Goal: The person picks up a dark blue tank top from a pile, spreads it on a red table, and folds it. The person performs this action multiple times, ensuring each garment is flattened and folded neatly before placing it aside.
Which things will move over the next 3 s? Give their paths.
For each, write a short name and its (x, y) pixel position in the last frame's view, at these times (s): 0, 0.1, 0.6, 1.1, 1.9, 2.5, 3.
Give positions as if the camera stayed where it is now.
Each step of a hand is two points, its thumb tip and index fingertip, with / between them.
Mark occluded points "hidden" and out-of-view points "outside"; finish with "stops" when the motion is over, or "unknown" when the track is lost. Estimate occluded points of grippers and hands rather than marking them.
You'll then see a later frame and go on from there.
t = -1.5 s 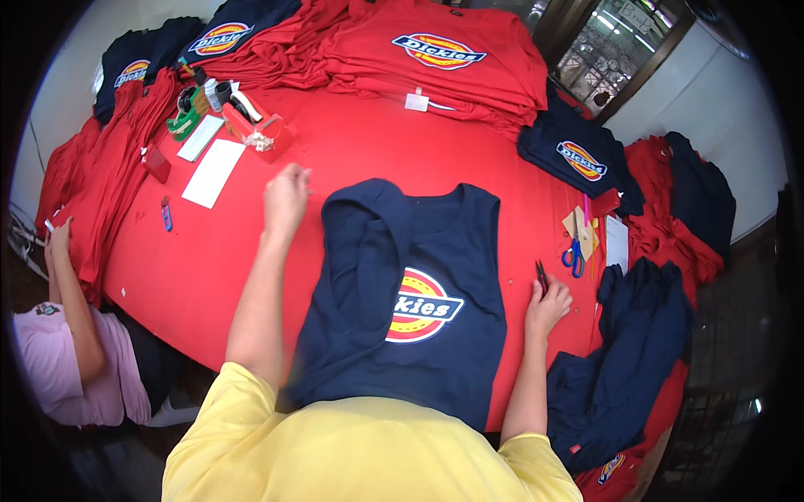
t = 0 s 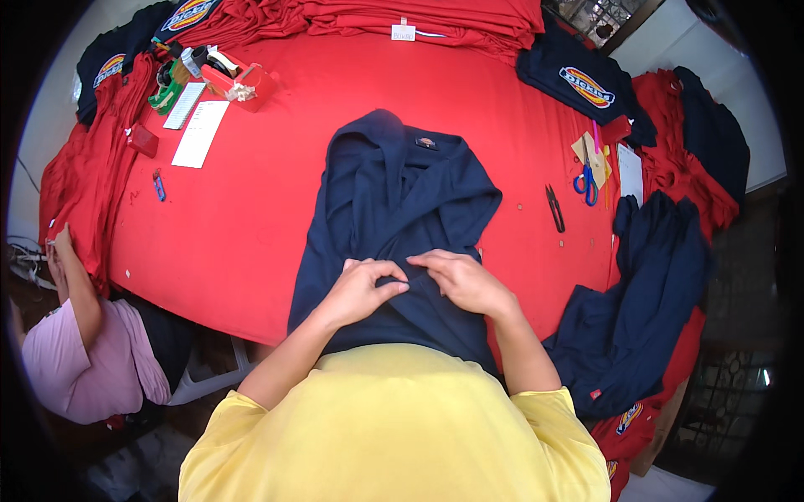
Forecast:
navy Dickies shirt: (396, 245) (397, 246) (397, 249) (398, 248) (426, 162) (407, 161) (401, 170)
left hand: (403, 287)/(399, 278) (401, 282)/(397, 277) (356, 245)/(352, 224) (270, 295)/(249, 276) (324, 210)/(307, 165) (288, 252)/(289, 232) (267, 255)/(259, 245)
right hand: (440, 263)/(424, 256) (434, 271)/(420, 267) (437, 268)/(440, 265) (502, 280)/(506, 275) (551, 191)/(561, 177) (499, 247)/(504, 239) (525, 264)/(529, 244)

